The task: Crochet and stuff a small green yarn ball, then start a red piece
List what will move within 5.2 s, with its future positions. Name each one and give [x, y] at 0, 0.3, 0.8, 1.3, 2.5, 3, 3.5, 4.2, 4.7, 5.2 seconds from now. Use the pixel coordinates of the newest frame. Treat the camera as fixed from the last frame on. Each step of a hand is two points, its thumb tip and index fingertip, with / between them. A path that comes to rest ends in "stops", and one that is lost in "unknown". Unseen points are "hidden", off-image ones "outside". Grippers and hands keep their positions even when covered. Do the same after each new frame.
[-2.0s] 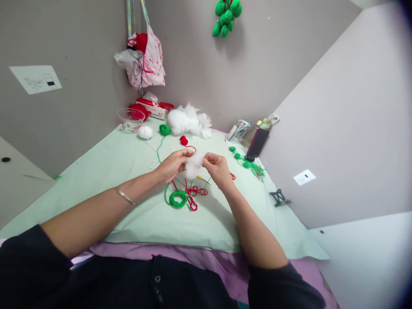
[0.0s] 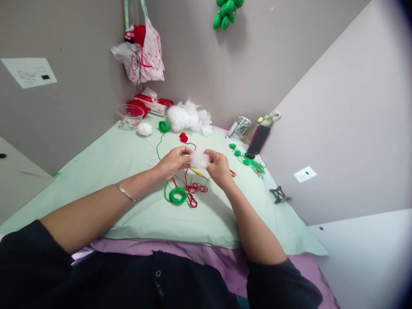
small green crochet ball: hidden [189, 156] [196, 154] [189, 154] [192, 156] [197, 153] [196, 153] hidden hidden hidden
tuft of white stuffing: [199, 160] [191, 167] [196, 168] [187, 168] [189, 169] [196, 167] [193, 160] [188, 157] [195, 154] [187, 153]
left hand: [199, 158]/[192, 156] [195, 161]/[190, 153] [197, 157]/[195, 152] [191, 155]/[188, 150] [196, 158]/[190, 154] [198, 156]/[194, 153] [193, 158]/[193, 154] [192, 160]/[188, 153] [199, 160]/[194, 154] [191, 160]/[186, 153]
right hand: [203, 163]/[201, 163] [197, 163]/[196, 165] [198, 160]/[201, 164] [192, 161]/[193, 166] [193, 160]/[197, 166] [198, 154]/[202, 164] [197, 159]/[201, 164] [192, 159]/[195, 165] [198, 156]/[202, 163] [191, 159]/[193, 164]

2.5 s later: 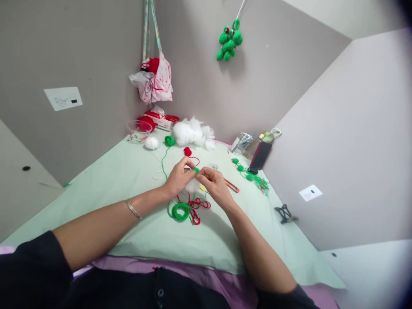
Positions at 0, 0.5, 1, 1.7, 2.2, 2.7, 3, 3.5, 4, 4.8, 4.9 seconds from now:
tuft of white stuffing: [192, 184] [200, 182] [197, 175] [192, 172] [199, 169] [191, 168] [193, 170] [195, 170] [198, 178] [203, 178] [203, 178]
right hand: [197, 175]/[200, 181] [202, 169]/[206, 179] [201, 174]/[205, 179] [196, 175]/[199, 180] [201, 171]/[206, 178] [196, 174]/[197, 179] [206, 166]/[207, 170] [201, 174]/[204, 181] stops

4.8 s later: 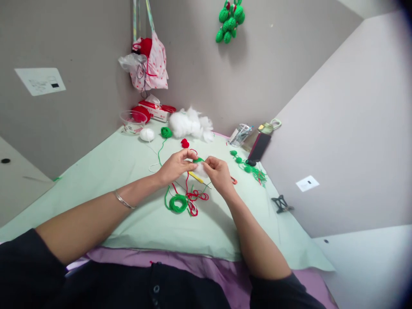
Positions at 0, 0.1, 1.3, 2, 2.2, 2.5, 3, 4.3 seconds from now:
tuft of white stuffing: [200, 170] [200, 170] [190, 168] [195, 167] [196, 167] [193, 165] [195, 165] [192, 165]
right hand: [202, 163]/[206, 170] [201, 165]/[203, 171] [194, 168]/[198, 173] [190, 170]/[194, 174] [197, 165]/[201, 171] [195, 167]/[195, 173] [203, 159]/[205, 166] [194, 168]/[196, 175]

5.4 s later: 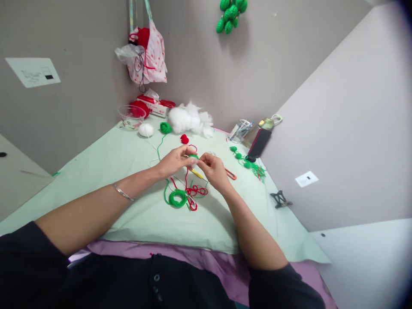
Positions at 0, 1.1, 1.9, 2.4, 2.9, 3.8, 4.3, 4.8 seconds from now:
right hand: [195, 161]/[200, 168] [192, 162]/[194, 168] [193, 163]/[195, 168] [197, 160]/[201, 166] [190, 165]/[191, 169] [194, 160]/[200, 169] [190, 164]/[192, 171] [194, 157]/[202, 168]

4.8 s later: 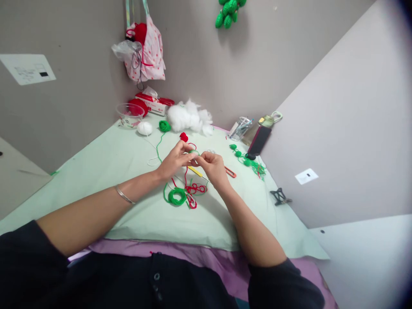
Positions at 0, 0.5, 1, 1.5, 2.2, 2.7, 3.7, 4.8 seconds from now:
small green crochet ball: [195, 154] [188, 153] [194, 151] [189, 154] [189, 148] [183, 145] [188, 148] [190, 152]
yellow crochet hook: [196, 171] [196, 171] [196, 171] [194, 169] [193, 168] [204, 163] [208, 170] [203, 169]
left hand: [198, 155]/[191, 152] [192, 155]/[187, 150] [196, 154]/[194, 149] [194, 154]/[189, 149] [193, 150]/[190, 143] [188, 146]/[187, 141] [193, 153]/[194, 145] [193, 153]/[194, 150]
right hand: [194, 155]/[201, 166] [189, 162]/[189, 170] [194, 154]/[193, 165] [186, 163]/[185, 169] [196, 171]/[192, 165] [202, 164]/[197, 160] [199, 157]/[191, 162] [194, 159]/[191, 164]

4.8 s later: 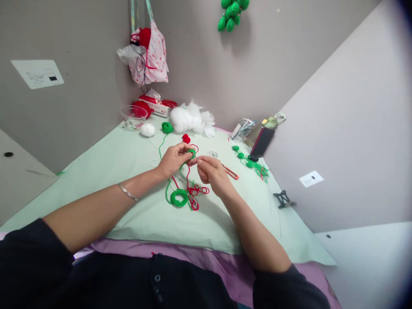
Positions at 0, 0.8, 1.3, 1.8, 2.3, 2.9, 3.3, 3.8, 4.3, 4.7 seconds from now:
left hand: [195, 155]/[196, 151] [192, 152]/[190, 145] [192, 157]/[197, 149] [195, 152]/[197, 143] [195, 155]/[198, 148] [194, 157]/[199, 159] [190, 154]/[196, 151] [197, 152]/[194, 147] [197, 154]/[192, 148] [200, 161]/[199, 154]
right hand: [196, 160]/[193, 165] [193, 170]/[186, 175] [199, 160]/[192, 164] [201, 158]/[194, 162] [197, 161]/[193, 166] [194, 164]/[192, 170] [190, 169]/[183, 176] [204, 157]/[203, 154] [208, 152]/[207, 161] [199, 160]/[202, 164]

